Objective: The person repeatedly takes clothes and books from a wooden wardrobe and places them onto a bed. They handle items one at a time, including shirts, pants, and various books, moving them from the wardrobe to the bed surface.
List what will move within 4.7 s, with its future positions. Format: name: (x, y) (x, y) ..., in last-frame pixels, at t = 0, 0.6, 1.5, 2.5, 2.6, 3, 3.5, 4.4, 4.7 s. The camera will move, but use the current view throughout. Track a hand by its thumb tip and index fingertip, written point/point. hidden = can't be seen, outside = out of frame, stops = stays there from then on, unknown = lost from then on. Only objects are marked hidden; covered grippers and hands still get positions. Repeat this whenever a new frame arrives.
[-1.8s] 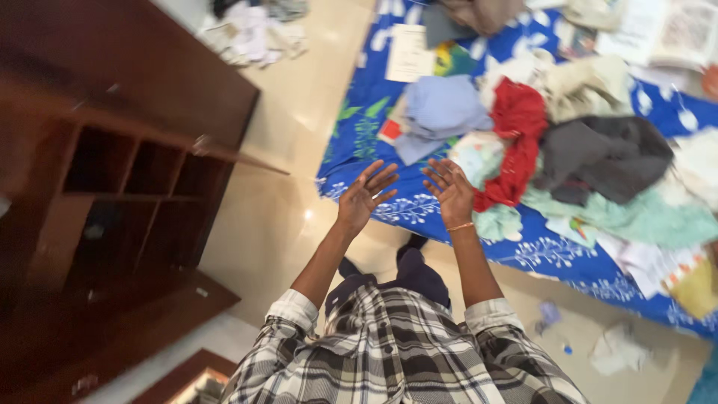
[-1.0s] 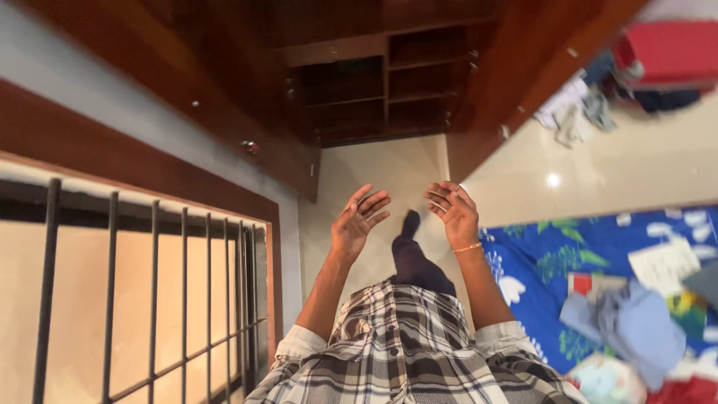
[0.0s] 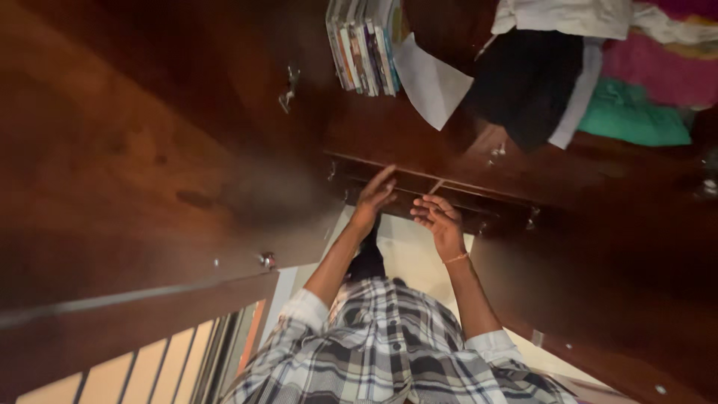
white printed paper sheet: (432, 84) (430, 79) (405, 193) (417, 356) (415, 385) outside outside outside outside
left hand: (389, 187)/(391, 166) (417, 97)/(418, 83) (396, 196)/(402, 182) (378, 392)/(390, 358) outside/(388, 389) outside outside outside outside
right hand: (434, 207)/(426, 196) (419, 139)/(416, 129) (429, 217)/(435, 185) outside outside outside outside outside outside

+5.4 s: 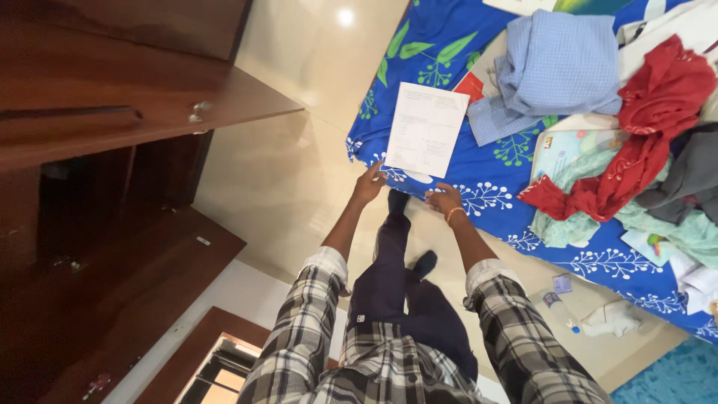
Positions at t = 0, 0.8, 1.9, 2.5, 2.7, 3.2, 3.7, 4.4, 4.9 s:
left hand: (389, 173)/(385, 152) (291, 367)/(307, 322) outside outside outside outside outside outside outside
right hand: (426, 190)/(432, 178) (404, 297)/(396, 283) outside outside outside outside outside outside outside

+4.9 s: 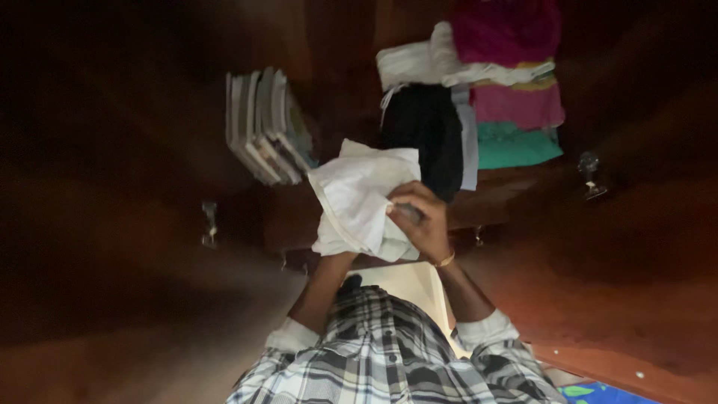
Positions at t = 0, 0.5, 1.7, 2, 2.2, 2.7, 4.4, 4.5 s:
white garment: (362, 200) (361, 265) outside outside outside outside outside outside
left hand: (352, 202)/(360, 161) (341, 277)/(343, 253) outside outside outside outside outside outside
right hand: (385, 209)/(389, 199) (411, 316)/(419, 276) outside outside outside outside unknown

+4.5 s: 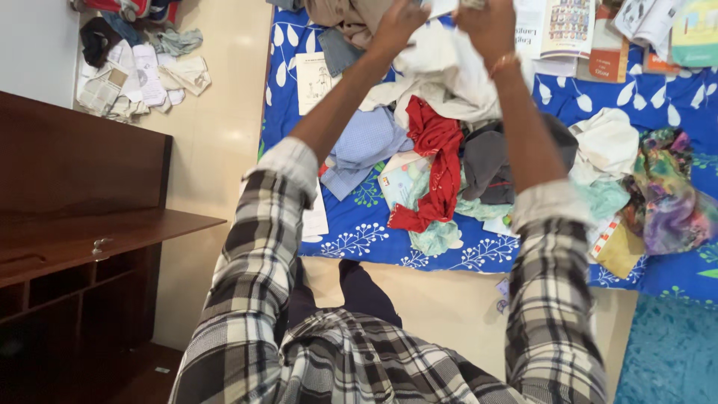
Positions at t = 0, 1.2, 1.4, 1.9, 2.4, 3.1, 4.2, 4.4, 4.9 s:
teal-bordered book with green circle: hidden hidden hidden outside outside outside outside outside (75, 341)
left hand: (431, 12)/(425, 1) outside outside outside outside outside outside outside outside
right hand: (453, 20)/(455, 13) (168, 341)/(156, 333) outside/(81, 403) outside outside outside outside outside outside

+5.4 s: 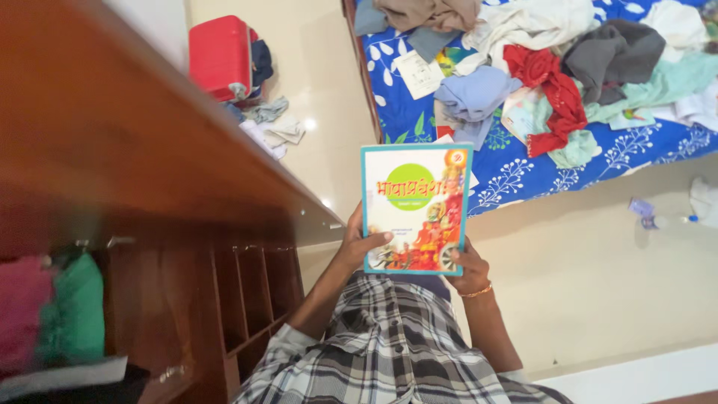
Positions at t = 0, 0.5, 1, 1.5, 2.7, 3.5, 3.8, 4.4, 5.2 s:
teal-bordered book with green circle: (415, 209) (439, 165) (454, 87) (367, 51) outside outside outside outside outside
left hand: (388, 235)/(385, 196) (425, 159)/(422, 127) (435, 58)/(430, 29) (332, 26)/(326, 4) outside outside outside outside outside
right hand: (452, 254)/(438, 224) (464, 192)/(467, 169) (474, 88)/(469, 80) (370, 14)/(369, 15) outside outside outside outside outside

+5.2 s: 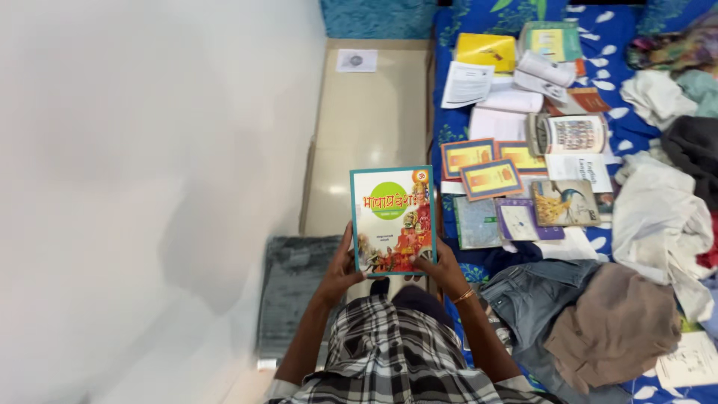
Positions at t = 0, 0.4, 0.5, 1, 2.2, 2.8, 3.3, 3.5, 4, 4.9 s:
teal-bordered book with green circle: (393, 221) (441, 154) (455, 144) (522, 105) (566, 111) (578, 106) stops
left hand: (369, 274)/(353, 220) (416, 169)/(411, 128) (432, 147)/(428, 111) (495, 80)/(502, 65) (578, 57)/(575, 57) (547, 45)/(556, 60) (563, 98)/(580, 119) (578, 149)/(593, 175) (636, 297)/(645, 332) outside
right hand: (412, 256)/(413, 237) (466, 177)/(472, 146) (479, 156)/(487, 128) (537, 96)/(554, 87) (569, 89)/(583, 92) (563, 115)/(569, 118) (570, 245)/(591, 242) (539, 314)/(564, 316) outside outside

